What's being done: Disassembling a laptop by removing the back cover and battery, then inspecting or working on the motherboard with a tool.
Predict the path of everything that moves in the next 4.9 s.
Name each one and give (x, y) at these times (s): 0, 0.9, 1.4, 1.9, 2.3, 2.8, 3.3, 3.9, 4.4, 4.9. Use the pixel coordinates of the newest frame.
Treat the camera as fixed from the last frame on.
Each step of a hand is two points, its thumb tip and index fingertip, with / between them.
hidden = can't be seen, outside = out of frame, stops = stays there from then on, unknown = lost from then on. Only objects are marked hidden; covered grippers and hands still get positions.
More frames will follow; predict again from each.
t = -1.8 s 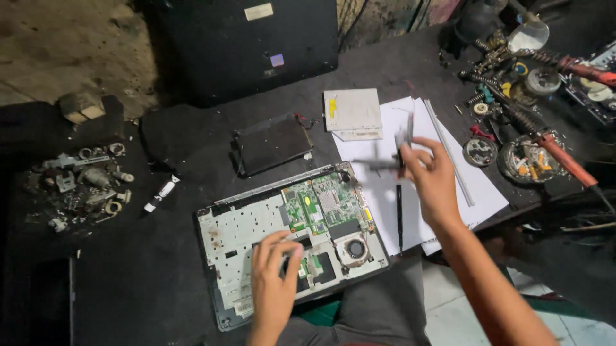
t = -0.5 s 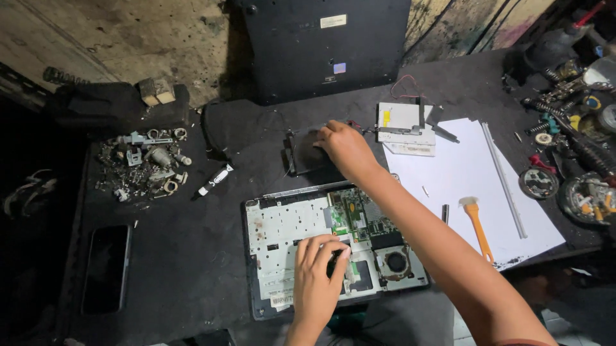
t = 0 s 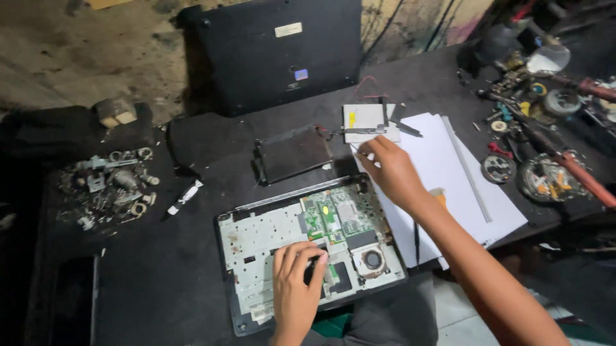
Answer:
black screwdriver: (417, 239) (435, 218) (458, 237) (434, 253) (428, 256) (413, 262) (417, 259) (422, 265) (412, 267) (408, 269)
left hand: (325, 256)/(325, 255) (327, 259)/(326, 256) (363, 271)/(361, 250) (374, 274)/(372, 241) stops
right hand: (356, 158)/(360, 154) (411, 225)/(431, 234) (429, 256)/(451, 226) (410, 273)/(430, 250) (410, 273)/(431, 257) (399, 279)/(416, 269) (403, 274)/(428, 262) (402, 279)/(430, 268) (401, 277)/(417, 269) (402, 279)/(420, 271)

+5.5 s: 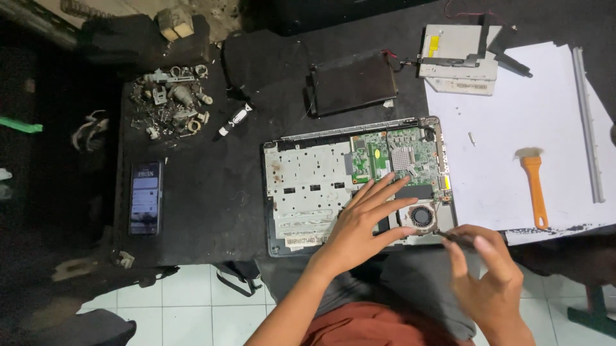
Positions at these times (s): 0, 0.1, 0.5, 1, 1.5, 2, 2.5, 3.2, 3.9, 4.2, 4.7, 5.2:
black screwdriver: (462, 239) (470, 239) (523, 234) (590, 260) (567, 270) (518, 250) (443, 235) (432, 229) (417, 239) (414, 240) (419, 243) (426, 235)
left hand: (411, 233)/(418, 199) (410, 232)/(419, 202) (435, 229)/(439, 220) (464, 205)/(466, 203) (463, 128)/(470, 116) (412, 215)/(427, 188) (406, 221)/(418, 194) stops
right hand: (451, 243)/(478, 239) (459, 242)/(497, 233) (494, 235)/(590, 224) (553, 252)/outside (532, 267)/outside (481, 253)/(566, 245) (422, 235)/(466, 231) (419, 234)/(452, 223) (415, 244)/(426, 239) (412, 246)/(418, 241) (426, 249)/(430, 242) (414, 239)/(442, 232)

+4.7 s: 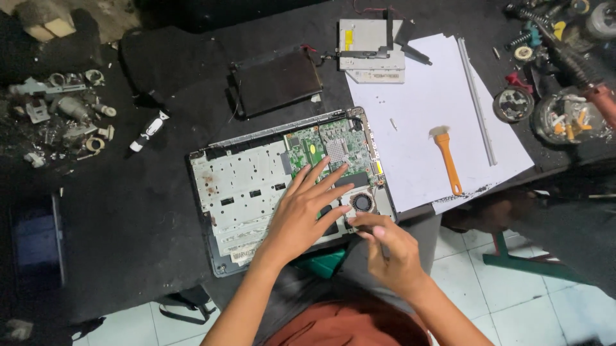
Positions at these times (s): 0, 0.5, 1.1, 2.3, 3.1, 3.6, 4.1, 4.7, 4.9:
black screwdriver: (366, 229) (370, 219) (371, 224) (431, 216) (412, 258) (411, 259) (447, 228) (409, 164) (397, 165)
laptop cooling fan: (361, 203) (361, 203) (361, 203) (361, 203) (361, 203) (361, 202) (352, 203) (340, 191) (340, 186)
left hand: (348, 209)/(355, 182) (347, 208)/(355, 183) (348, 207)/(357, 185) (350, 209)/(347, 212) (380, 104)/(375, 101) (371, 211)/(357, 181) (358, 210)/(354, 185) (339, 192)/(334, 174) (348, 194)/(332, 160)
right hand: (373, 232)/(376, 226) (361, 226)/(385, 214) (364, 227)/(392, 217) (412, 224)/(469, 201) (412, 258)/(444, 240) (412, 257)/(443, 238) (435, 238)/(480, 233) (408, 172)/(420, 160) (434, 166)/(451, 157)

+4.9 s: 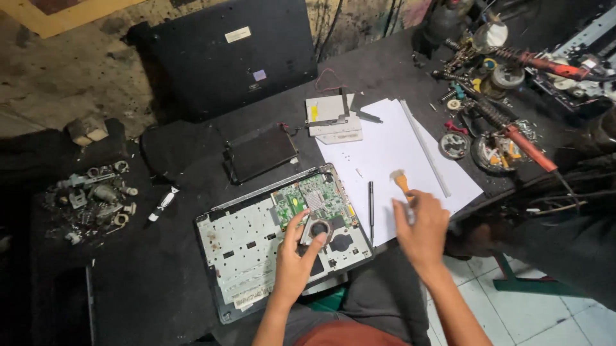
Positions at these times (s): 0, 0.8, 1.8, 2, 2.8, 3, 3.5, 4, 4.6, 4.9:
orange-handled brush: (405, 188) (390, 231) (351, 233) (352, 230) (365, 225) (362, 225) (348, 238) (349, 233) (344, 237) (362, 226)
left hand: (322, 236)/(308, 209) (339, 247)/(318, 212) stops
right hand: (394, 203)/(406, 193) (405, 224)/(397, 223) (365, 228)/(359, 230) (362, 228)/(356, 232) (366, 225)/(359, 234) (366, 226)/(360, 231) (364, 228)/(360, 232) (370, 223)/(365, 229) (364, 226)/(361, 232) (373, 228)/(371, 229)

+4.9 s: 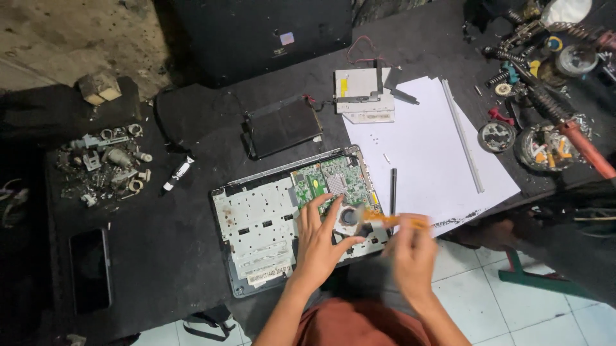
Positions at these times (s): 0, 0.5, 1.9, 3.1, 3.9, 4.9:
orange-handled brush: (390, 219) (384, 216) (424, 213) (373, 206) (365, 209) (361, 208)
laptop cooling fan: (348, 218) (348, 218) (338, 221) (330, 210) stops
left hand: (362, 238)/(342, 197) (364, 236)/(342, 196) (346, 226)/(336, 210) (339, 212)/(331, 195) stops
right hand: (401, 222)/(398, 223) (388, 220)/(380, 223) (431, 215)/(445, 221) (357, 209)/(355, 204) (350, 210)/(347, 207) (351, 210)/(348, 203)

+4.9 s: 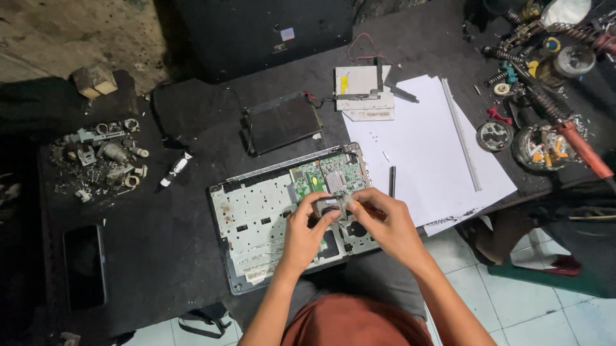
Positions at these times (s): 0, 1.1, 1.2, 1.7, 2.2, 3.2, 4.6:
orange-handled brush: (360, 206) (360, 206) (360, 205) (358, 207) (358, 206) (342, 217) (337, 227)
laptop cooling fan: (329, 209) (331, 210) (331, 210) (332, 210) (325, 210) (318, 216) (317, 218)
left hand: (337, 211)/(329, 196) (339, 211)/(334, 197) (339, 211)/(334, 197) (341, 210)/(337, 195) (330, 205)/(331, 194) (312, 200)/(319, 207) (310, 199)/(318, 207)
right hand: (349, 207)/(346, 201) (353, 208)/(347, 201) (352, 206)/(346, 200) (354, 203)/(352, 195) (355, 212)/(354, 204) (341, 223)/(342, 221) (335, 231)/(340, 233)

